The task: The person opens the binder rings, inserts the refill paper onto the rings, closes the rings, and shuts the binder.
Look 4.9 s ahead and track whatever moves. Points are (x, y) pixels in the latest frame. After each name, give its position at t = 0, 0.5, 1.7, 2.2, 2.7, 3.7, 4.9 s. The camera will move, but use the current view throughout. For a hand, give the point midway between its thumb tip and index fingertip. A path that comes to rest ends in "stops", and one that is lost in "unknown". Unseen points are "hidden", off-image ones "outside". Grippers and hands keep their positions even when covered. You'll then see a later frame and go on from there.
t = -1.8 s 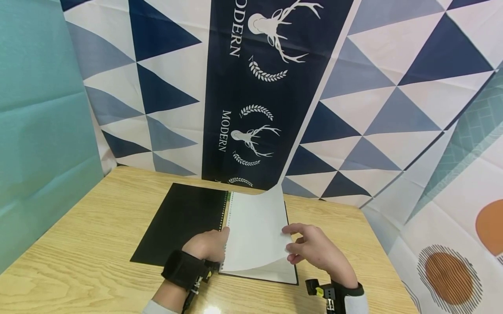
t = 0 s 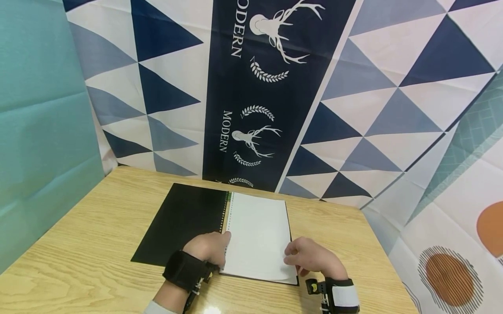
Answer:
black ring binder: (222, 229) (222, 229) (252, 236) stops
white punched refill paper: (259, 237) (259, 237) (289, 239) stops
left hand: (232, 258) (234, 255) (269, 262) (266, 266) stops
right hand: (292, 261) (292, 260) (270, 265) (270, 267) stops

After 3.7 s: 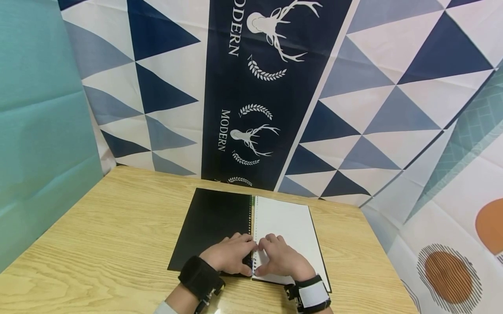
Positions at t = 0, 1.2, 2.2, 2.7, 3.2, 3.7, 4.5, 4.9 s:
black ring binder: (250, 235) (250, 235) (250, 235) (250, 235) (250, 235) (249, 237) (249, 244) (248, 245)
left hand: (263, 263) (264, 262) (260, 252) (260, 252) (260, 252) (261, 254) (259, 265) (261, 245)
right hand: (265, 265) (265, 265) (267, 256) (267, 256) (267, 256) (267, 258) (264, 258) (263, 246)

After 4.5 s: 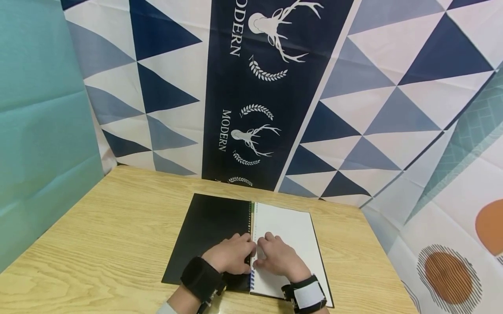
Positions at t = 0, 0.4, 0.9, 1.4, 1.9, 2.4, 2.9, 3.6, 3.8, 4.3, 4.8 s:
left hand: (259, 265) (261, 245) (259, 216) (259, 215) (260, 214) (261, 214) (261, 212) (261, 209) stops
right hand: (265, 258) (264, 246) (264, 219) (263, 218) (262, 217) (261, 217) (263, 215) stops

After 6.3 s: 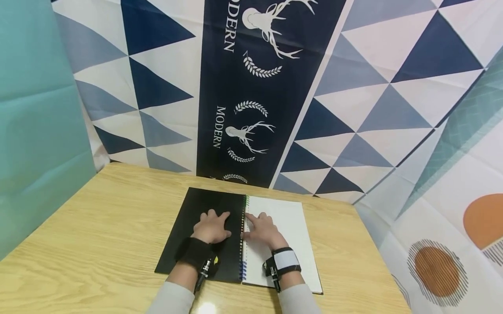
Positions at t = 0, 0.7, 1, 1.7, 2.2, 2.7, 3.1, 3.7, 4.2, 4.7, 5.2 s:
black ring binder: (240, 236) (240, 236) (243, 237) (240, 235) (247, 234) (262, 238) (271, 234) (247, 233) (241, 234) stops
left hand: (238, 223) (201, 216) (194, 210) (192, 205) (222, 185) (252, 210) (257, 225) (231, 225) (228, 230) (227, 233) unknown
right hand: (252, 226) (267, 244) (262, 247) (256, 246) (257, 221) (277, 192) (301, 207) (280, 233) (274, 239) (272, 244) unknown

